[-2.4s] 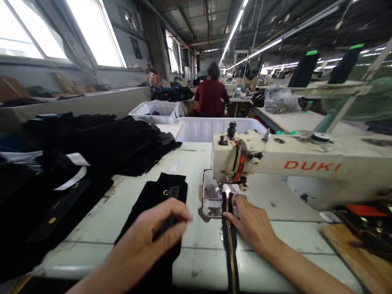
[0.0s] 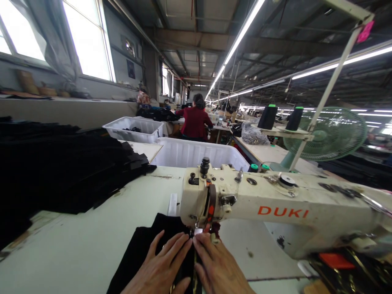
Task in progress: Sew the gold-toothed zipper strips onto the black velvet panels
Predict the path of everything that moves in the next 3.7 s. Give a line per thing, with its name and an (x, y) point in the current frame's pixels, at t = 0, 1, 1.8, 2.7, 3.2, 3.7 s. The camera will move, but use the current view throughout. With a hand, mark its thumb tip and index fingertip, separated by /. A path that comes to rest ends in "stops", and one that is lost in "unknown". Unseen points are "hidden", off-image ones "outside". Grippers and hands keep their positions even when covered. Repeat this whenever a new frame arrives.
gold-toothed black zipper strip: (195, 274) outside outside outside (195, 266) (196, 264)
black velvet panel with leather tab: (152, 257) outside outside outside (149, 274) (155, 251)
left hand: (185, 272)/(194, 242) outside outside outside unknown
right hand: (194, 265)/(192, 239) outside outside outside (197, 279)/(188, 270) (208, 250)/(205, 239)

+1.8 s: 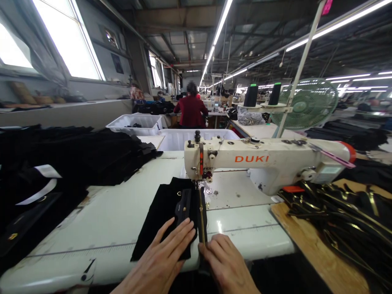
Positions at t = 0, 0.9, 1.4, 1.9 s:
gold-toothed black zipper strip: (202, 225) (202, 219) (200, 203) (200, 202)
black velvet panel with leather tab: (167, 219) (169, 218) (171, 206) (172, 197)
left hand: (176, 251)/(198, 231) (190, 246)/(209, 235) unknown
right hand: (206, 256)/(196, 249) (213, 228)/(201, 221) (201, 208)/(195, 204) (208, 195)/(205, 189)

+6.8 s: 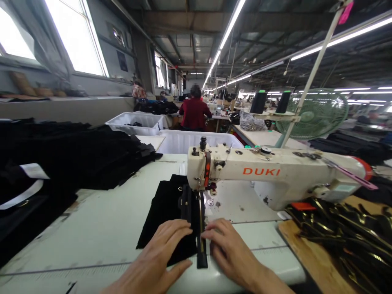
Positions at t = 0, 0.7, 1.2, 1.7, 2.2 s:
gold-toothed black zipper strip: (201, 222) (203, 223) (202, 217) (203, 210) (201, 207)
black velvet panel with leather tab: (170, 214) (170, 214) (171, 205) (173, 197) (174, 190)
left hand: (181, 257)/(192, 233) (187, 253)/(206, 232) unknown
right hand: (219, 243)/(203, 238) (204, 254)/(201, 252) (209, 229)/(197, 215) (210, 217)/(197, 205) (211, 217)/(198, 206)

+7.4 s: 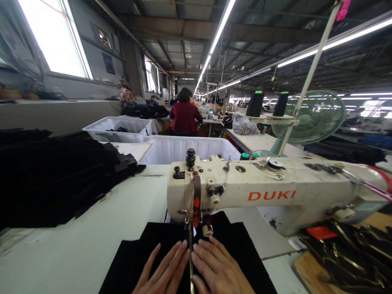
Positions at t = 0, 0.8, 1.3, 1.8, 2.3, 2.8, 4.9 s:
gold-toothed black zipper strip: (191, 265) (191, 267) (191, 260) (192, 274) outside outside (189, 243)
black velvet panel with leather tab: (232, 257) (231, 258) (228, 246) (231, 258) (240, 291) outside (229, 246)
plain black velvet panel: (147, 261) (148, 262) (147, 254) (142, 269) outside outside (143, 248)
left hand: (179, 280)/(192, 255) (181, 280)/(191, 254) (181, 272)/(192, 240) (186, 276)/(191, 235) outside outside outside/(198, 274)
right hand: (194, 272)/(189, 256) (194, 274)/(188, 255) (193, 256)/(186, 240) (196, 252)/(185, 235) outside outside (193, 272)/(188, 275)

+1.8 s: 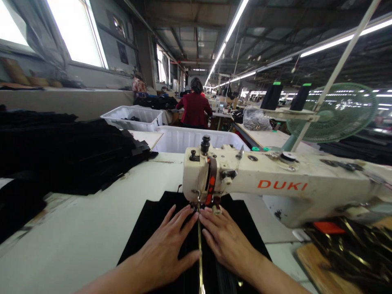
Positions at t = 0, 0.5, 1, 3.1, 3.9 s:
gold-toothed black zipper strip: (200, 245) (200, 259) (202, 265) (198, 220) (199, 213)
black velvet panel with leather tab: (236, 237) (243, 263) (245, 267) (234, 227) (232, 212)
plain black velvet panel: (158, 235) (149, 265) (147, 276) (160, 217) (162, 202)
left hand: (195, 246)/(200, 214) outside/(194, 290) outside (189, 264)/(206, 243) (185, 244)/(199, 218)
right hand: (204, 228)/(195, 213) outside/(195, 292) outside (201, 244)/(197, 245) (206, 220)/(201, 209)

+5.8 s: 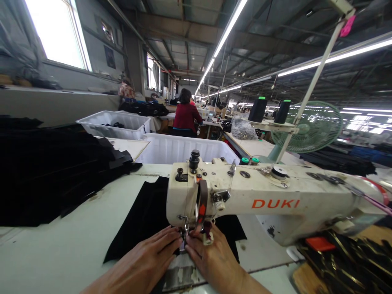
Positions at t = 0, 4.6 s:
left hand: (172, 250)/(193, 242) outside
right hand: (189, 244)/(184, 241) outside/(391, 285)

